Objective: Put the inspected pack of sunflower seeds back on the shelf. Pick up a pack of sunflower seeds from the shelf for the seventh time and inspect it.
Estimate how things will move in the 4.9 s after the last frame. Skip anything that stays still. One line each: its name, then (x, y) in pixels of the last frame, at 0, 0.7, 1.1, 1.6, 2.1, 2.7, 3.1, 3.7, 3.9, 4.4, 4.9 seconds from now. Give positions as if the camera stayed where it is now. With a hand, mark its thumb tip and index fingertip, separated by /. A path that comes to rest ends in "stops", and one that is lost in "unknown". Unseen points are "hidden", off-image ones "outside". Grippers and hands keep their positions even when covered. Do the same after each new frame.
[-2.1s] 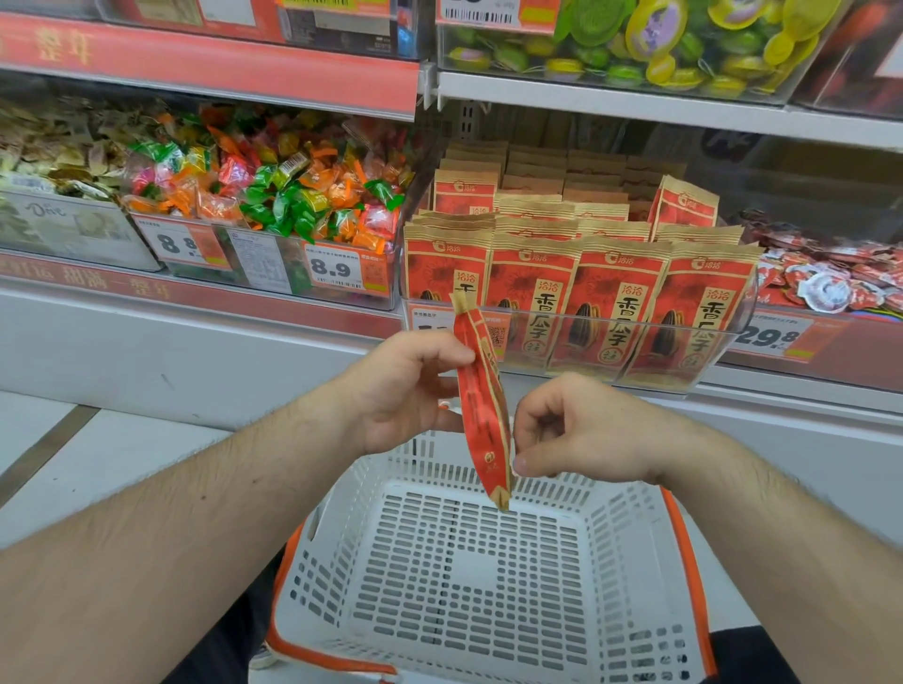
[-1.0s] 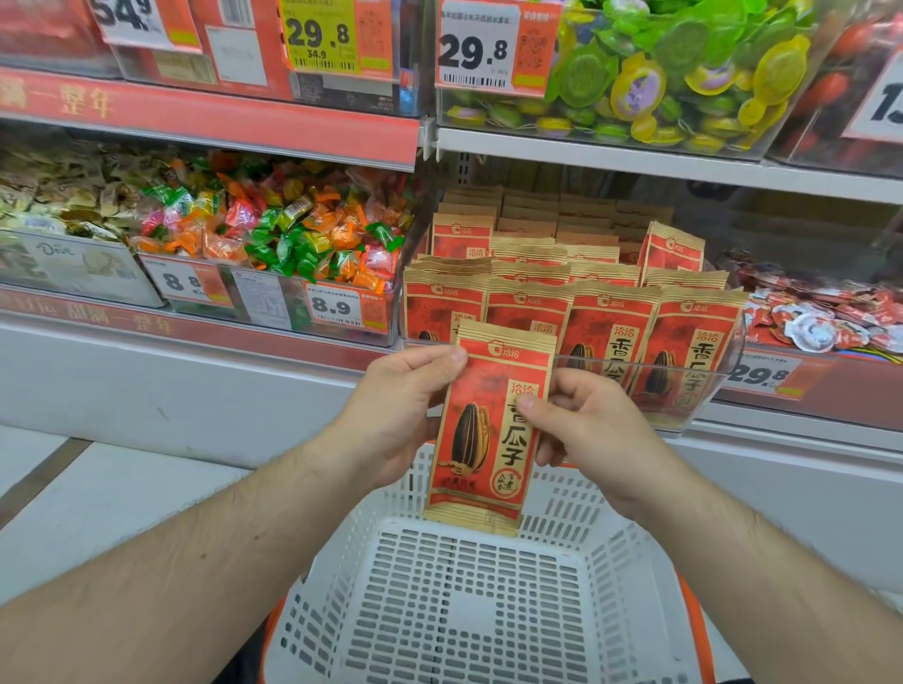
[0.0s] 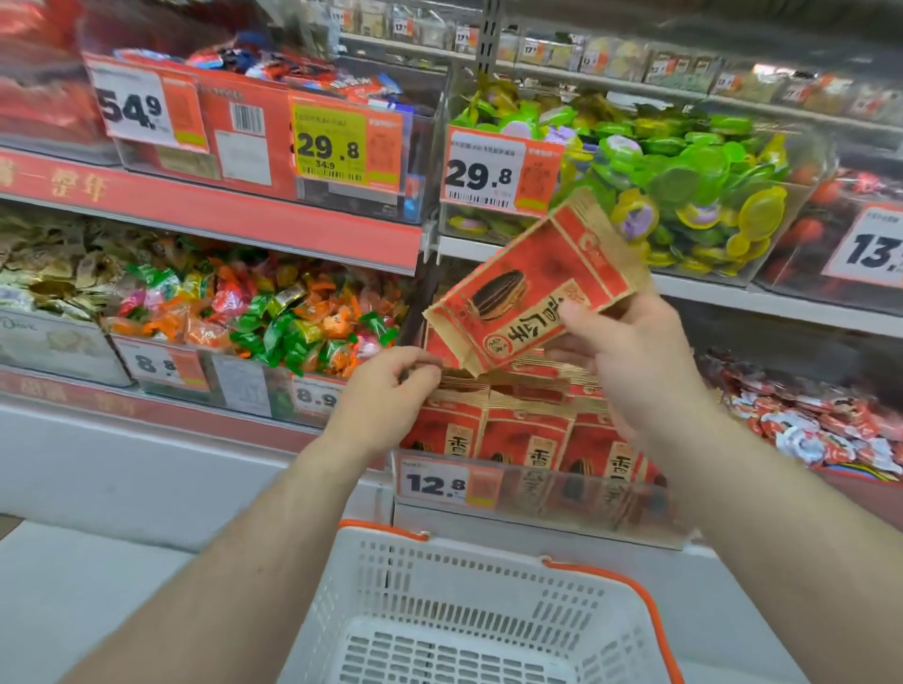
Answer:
red and tan sunflower seed pack: (536, 289) (484, 297) (483, 296) (455, 341) (453, 358) hidden hidden hidden hidden hidden hidden
red and tan sunflower seed pack: hidden hidden hidden hidden hidden hidden hidden (456, 318) (458, 295) (372, 493) outside
left hand: (433, 363)/(447, 366) (431, 363)/(444, 370) (430, 362)/(444, 367) (435, 362)/(445, 360) (436, 366)/(440, 362) (433, 372)/(435, 376) (435, 367)/(440, 368) (446, 349)/(454, 339) (445, 331)/(458, 317) (381, 448)/(321, 436) (389, 672)/(370, 672)
right hand: (559, 306)/(562, 290) (497, 306)/(507, 292) (502, 297)/(506, 287) (456, 320)/(458, 313) (455, 338)/(461, 316) (425, 333)/(446, 346) (448, 362)/(457, 372) (469, 278)/(482, 296) (496, 259)/(495, 276) (395, 425)/(395, 447) (409, 669)/(413, 675)

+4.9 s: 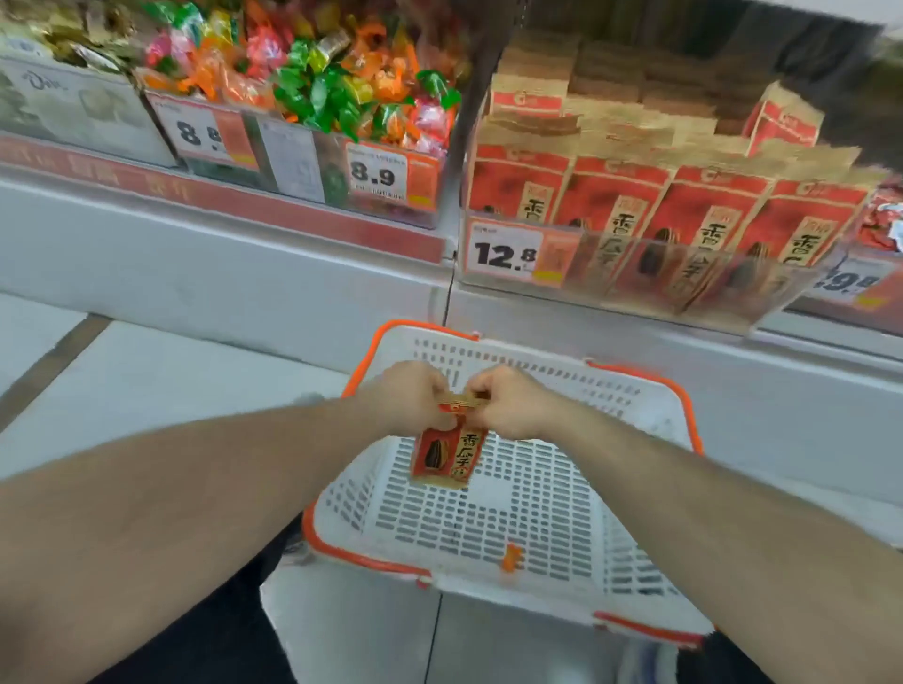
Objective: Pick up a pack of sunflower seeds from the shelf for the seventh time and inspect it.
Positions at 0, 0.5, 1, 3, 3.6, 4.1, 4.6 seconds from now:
red and tan sunflower seed pack: (451, 441) (452, 477) (434, 441) (405, 280) (406, 282) (412, 283) (430, 287)
small orange wrapped candy: (512, 558) (500, 503) (492, 463) hidden hidden hidden hidden
left hand: (453, 421)/(438, 418) (457, 460)/(454, 457) (441, 419)/(428, 417) (413, 246)/(398, 240) (416, 248)/(403, 238) (421, 246)/(407, 240) (431, 250)/(415, 243)
right hand: (470, 420)/(474, 423) (499, 570)/(491, 554) (504, 473)/(483, 476) unknown

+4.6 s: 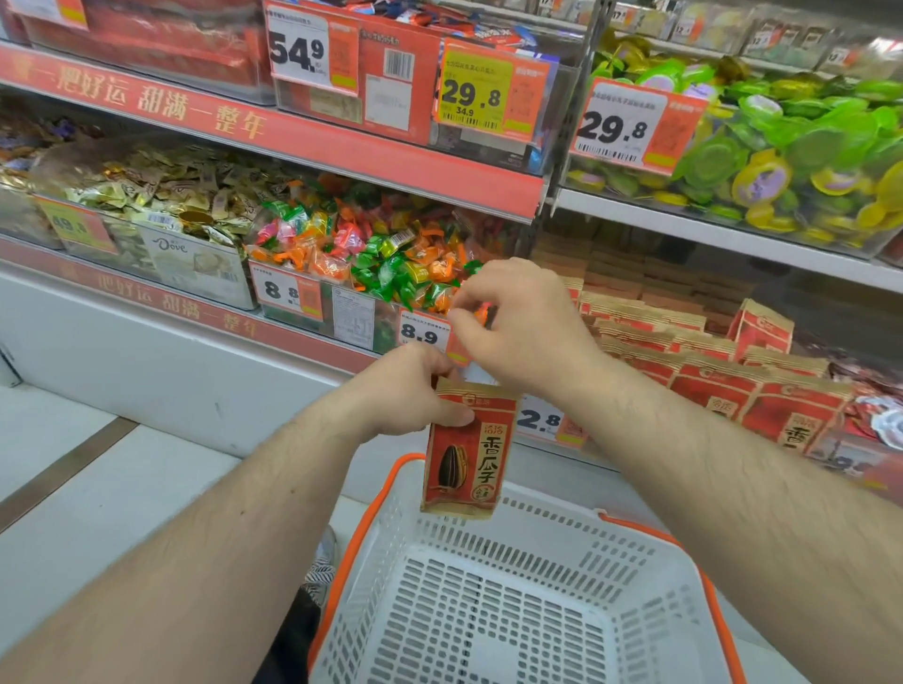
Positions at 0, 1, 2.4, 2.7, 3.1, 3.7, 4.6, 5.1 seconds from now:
red and tan sunflower seed pack: (470, 448) (630, 476) (601, 458) (600, 441) (605, 461) (570, 469) (592, 535) (586, 506)
left hand: (473, 415)/(461, 409) (619, 469)/(630, 452) (592, 454)/(577, 443) (589, 424)/(574, 426) (596, 453)/(594, 440) (609, 481)/(590, 459) (597, 483)/(605, 467) (594, 455)/(597, 461)
right hand: (457, 304)/(454, 318) (637, 464)/(648, 453) (622, 452)/(605, 466) (628, 486)/(601, 468) (642, 493)/(590, 471) (566, 543)/(594, 503) (612, 452)/(611, 485) (595, 473)/(612, 507)

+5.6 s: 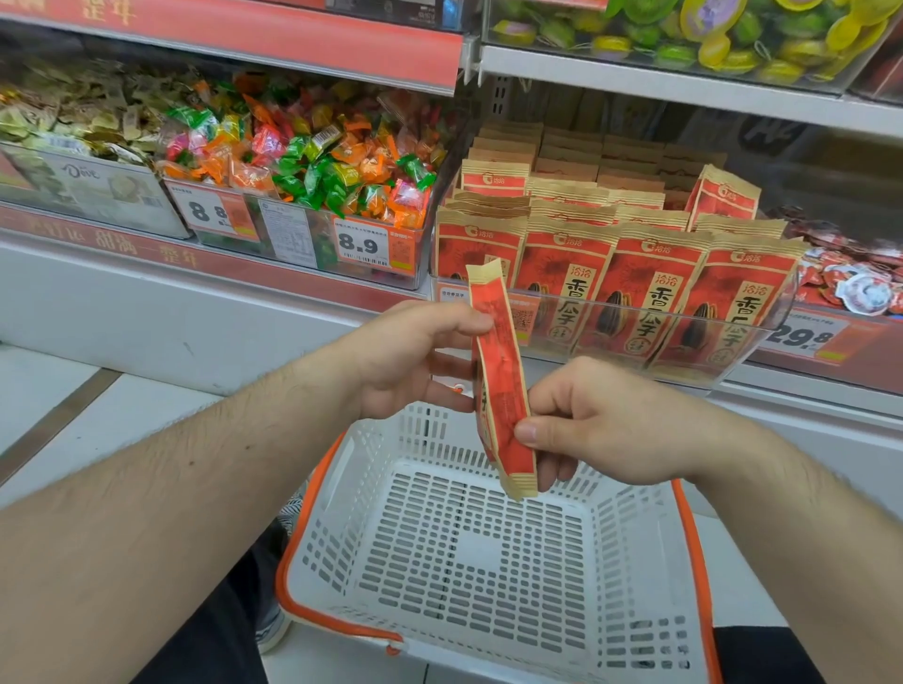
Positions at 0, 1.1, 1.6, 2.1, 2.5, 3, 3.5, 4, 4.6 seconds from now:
red and tan sunflower seed pack: (502, 378) (506, 400) (503, 398) (509, 353) (509, 351) (493, 381) (512, 417) (515, 412) (493, 368)
left hand: (491, 323)/(500, 337) (513, 352)/(523, 334) (495, 320)/(506, 332) (503, 335)/(515, 329) (502, 330)/(518, 329) (517, 356)/(506, 334) (516, 391)/(543, 373) (517, 379)/(543, 382) (486, 336)/(493, 335)
right hand: (511, 422)/(524, 461) (529, 327)/(527, 334) (541, 318)/(533, 355) (532, 352)/(521, 380) (532, 411)/(516, 374) (488, 438)/(516, 406) (522, 340)/(527, 372) (520, 334)/(527, 371) (521, 436)/(542, 460)

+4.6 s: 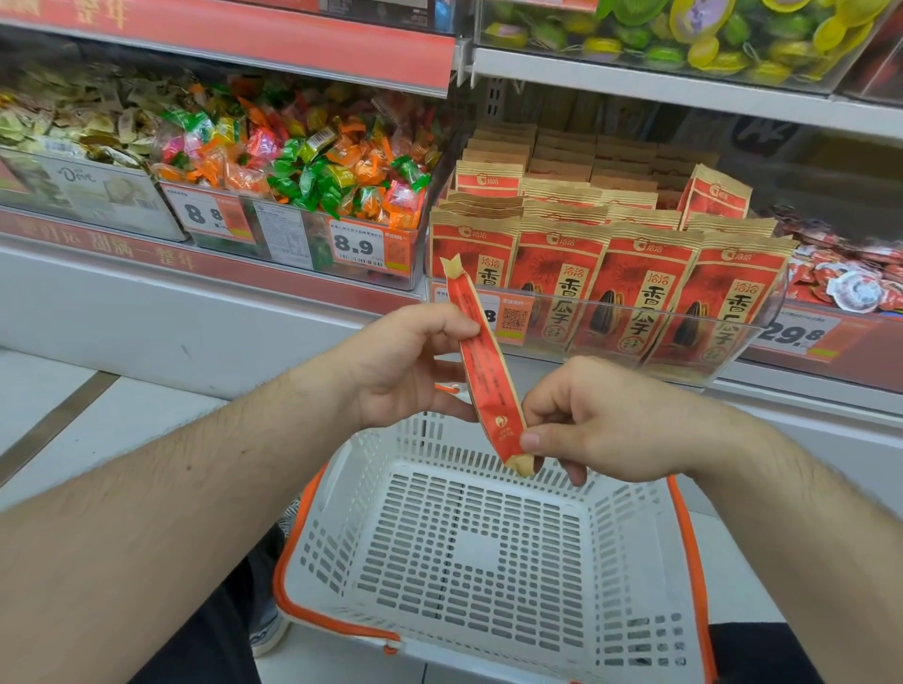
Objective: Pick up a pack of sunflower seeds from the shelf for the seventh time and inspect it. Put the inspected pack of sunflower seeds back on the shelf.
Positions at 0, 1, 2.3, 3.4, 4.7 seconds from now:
red and tan sunflower seed pack: (487, 367) (502, 366) (525, 121) (489, 207) hidden
left hand: (479, 335)/(487, 334) (471, 292)/(493, 301) (459, 182)/(475, 189) (462, 190)/(459, 172) (454, 192)/(469, 214)
right hand: (515, 434)/(536, 458) (509, 352)/(506, 354) (533, 125)/(532, 129) (489, 194)/(487, 180) (555, 58)/(551, 72)

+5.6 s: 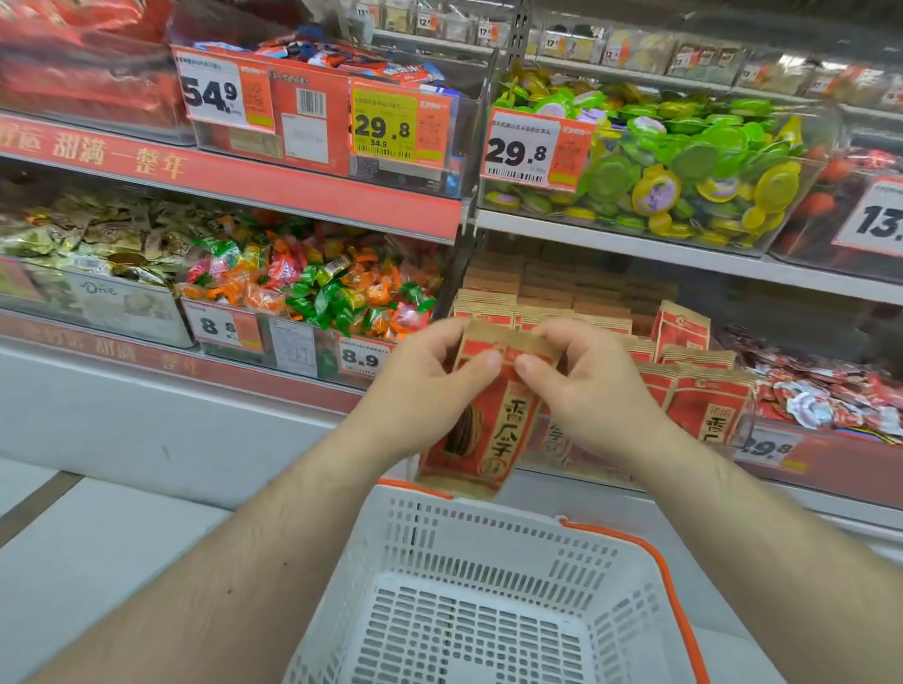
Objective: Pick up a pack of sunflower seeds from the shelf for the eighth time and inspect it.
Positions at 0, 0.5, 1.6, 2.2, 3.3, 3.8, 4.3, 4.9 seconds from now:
red and tan sunflower seed pack: (484, 410) (531, 485) (536, 496) (551, 490) (531, 481) (519, 490) (528, 534) (536, 536)
left hand: (494, 354)/(510, 342) (521, 457)/(539, 457) (530, 468)/(542, 461) (528, 473)/(534, 463) (517, 474)/(518, 486) (518, 484)/(521, 479) (541, 541)/(547, 501) (545, 525)/(559, 515)
right hand: (512, 353)/(514, 368) (560, 439)/(558, 443) (567, 457)/(560, 458) (575, 456)/(557, 459) (562, 542)/(526, 498) (523, 563)/(530, 503) (551, 476)/(555, 507) (551, 466)/(548, 500)

